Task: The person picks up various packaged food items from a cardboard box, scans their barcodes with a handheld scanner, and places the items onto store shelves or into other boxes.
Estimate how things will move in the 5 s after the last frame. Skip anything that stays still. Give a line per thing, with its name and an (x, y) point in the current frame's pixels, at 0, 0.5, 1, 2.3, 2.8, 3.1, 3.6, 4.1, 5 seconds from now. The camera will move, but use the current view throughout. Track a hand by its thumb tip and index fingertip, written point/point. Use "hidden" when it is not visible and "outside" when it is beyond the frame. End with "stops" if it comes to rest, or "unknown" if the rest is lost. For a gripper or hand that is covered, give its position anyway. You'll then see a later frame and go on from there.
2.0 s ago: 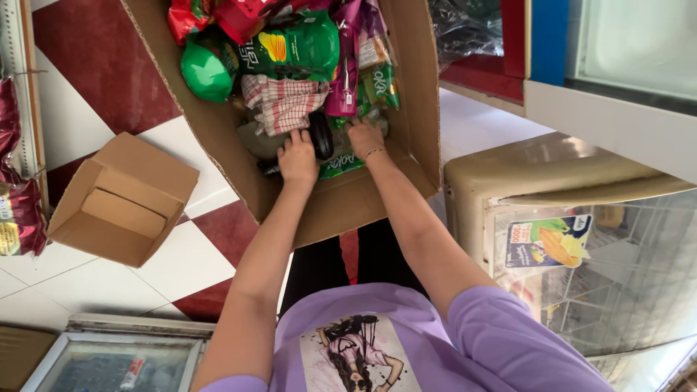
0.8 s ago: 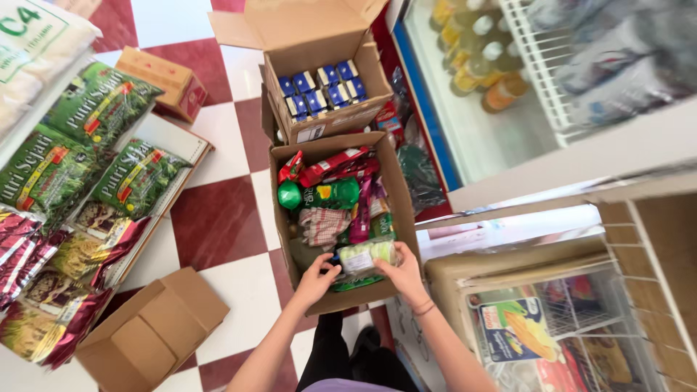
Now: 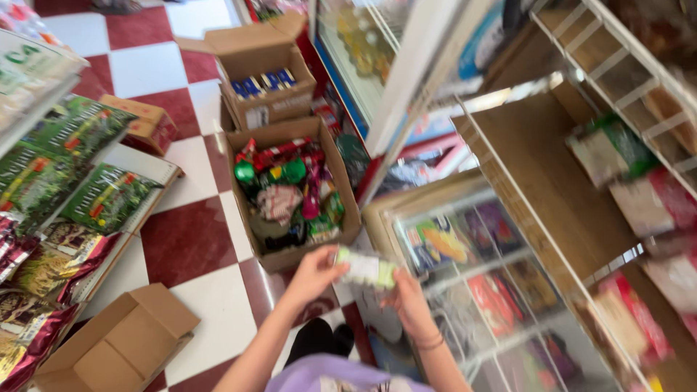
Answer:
clear pack of green cookies: (365, 269) (409, 276) (475, 327) outside outside outside outside outside hidden
left hand: (348, 266)/(348, 252) (381, 263)/(388, 243) (444, 305)/(446, 283) outside outside outside outside outside (320, 323)/(321, 314)
right hand: (396, 271)/(382, 269) (426, 304)/(419, 290) (467, 356)/(483, 343) outside outside outside outside outside (396, 309)/(399, 293)

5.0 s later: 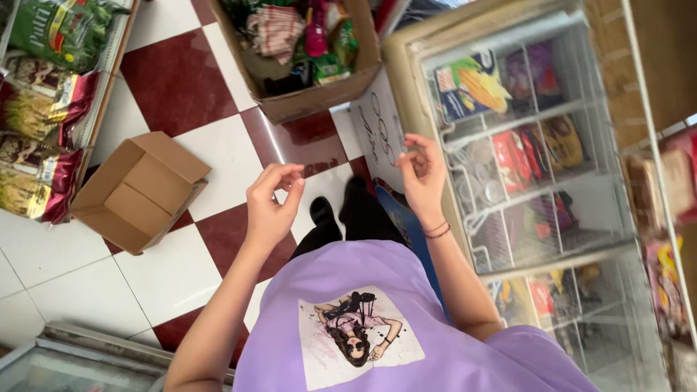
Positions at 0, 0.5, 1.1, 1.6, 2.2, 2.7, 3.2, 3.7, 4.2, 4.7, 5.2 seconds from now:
purple Aoka bread packet: hidden (313, 8) (317, 12) (311, 9) (294, 17) (313, 37) (308, 35) outside outside outside outside
olive green cloth: (261, 65) (261, 65) (261, 65) (261, 65) (261, 65) (254, 99) (267, 88) (256, 11) outside outside (247, 25)
magenta snack pouch: (317, 27) (317, 27) (300, 30) (307, 25) stops
left hand: (301, 179)/(301, 167) (273, 104)/(271, 92) (310, 81)/(293, 65) (298, 70)/(295, 70) (319, 71)/(318, 58) (281, 105)/(245, 92) (283, 94)/(265, 95) (281, 34)/outside outside outside (238, 16)/outside
right hand: (402, 155)/(408, 136) (336, 69)/(338, 56) (323, 22)/(320, 41) (334, 41)/(335, 50) (310, 43)/(319, 28) (337, 46)/(337, 41) (335, 38)/(333, 34) (294, 50)/(303, 4) outside outside outside

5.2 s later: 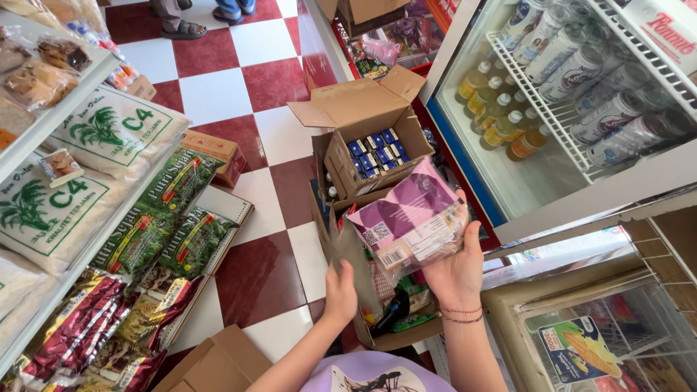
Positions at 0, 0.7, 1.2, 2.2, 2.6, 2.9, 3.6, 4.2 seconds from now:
purple Aoka bread packet: (412, 221) (401, 238) (368, 229) (411, 243) (463, 278) (464, 300) (451, 285) (450, 272)
olive green cloth: (353, 261) (375, 287) (376, 260) (380, 299) (356, 295) (357, 246) (337, 240) (337, 240)
red and white checkered cloth: (329, 268) (329, 268) (329, 268) (329, 268) (329, 268) (329, 268) (354, 263) (413, 243)
left hand: (354, 260)/(351, 237) (370, 306)/(401, 279) (388, 285)/(392, 246) (398, 312)/(418, 289) (371, 263)/(370, 251) (376, 226)/(375, 229) (368, 283)/(368, 258) (419, 279)/(417, 255)
right hand: (480, 220)/(457, 189) (427, 228)/(410, 218) (392, 260)/(387, 233) (453, 245)/(430, 222) (510, 287)/(492, 268) (499, 303)/(486, 290) (480, 277)/(464, 272) (458, 260)/(453, 247)

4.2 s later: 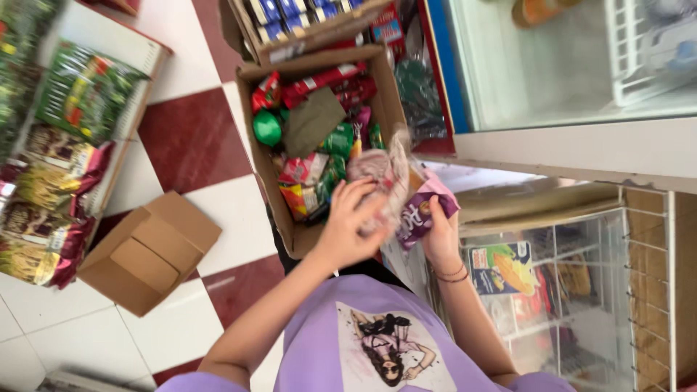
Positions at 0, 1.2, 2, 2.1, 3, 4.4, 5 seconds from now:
purple Aoka bread packet: (420, 209) (388, 228) (382, 222) (379, 216) (380, 256) (416, 226) (384, 231)
red and white checkered cloth: (379, 183) (328, 310) (320, 287) (314, 292) (344, 302) (283, 192) (289, 197)
black handheld barcode scanner: (344, 211) (344, 211) (344, 211) (344, 211) (344, 211) (344, 211) (316, 238)
left hand: (381, 221)/(382, 194) (384, 281)/(366, 248) (348, 264)/(338, 228) (352, 267)/(337, 232) (396, 289)/(377, 259) (300, 206)/(300, 180) (313, 239)/(311, 233)
right hand: (432, 197)/(430, 178) (394, 214)/(368, 197) (425, 205)/(398, 184) (414, 199)/(394, 178) (396, 232)/(371, 222) (439, 228)/(433, 215) (413, 227)/(397, 219)

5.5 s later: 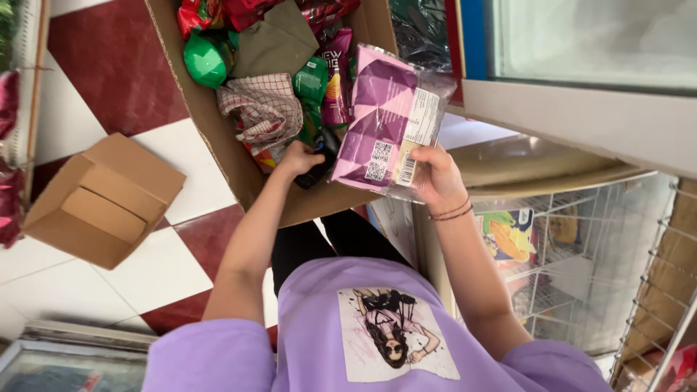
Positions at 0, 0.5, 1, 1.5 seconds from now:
purple Aoka bread packet: (390, 125) (402, 147) (413, 147) (471, 208)
black handheld barcode scanner: (316, 161) (294, 147) (407, 237) (467, 268)
left hand: (322, 162)/(311, 156) (290, 185)/(308, 148) (370, 252)/(383, 219) (409, 255)/(436, 229)
right hand: (415, 151)/(399, 126) (426, 176)/(425, 124) (438, 166)/(431, 132) (489, 222)/(483, 187)

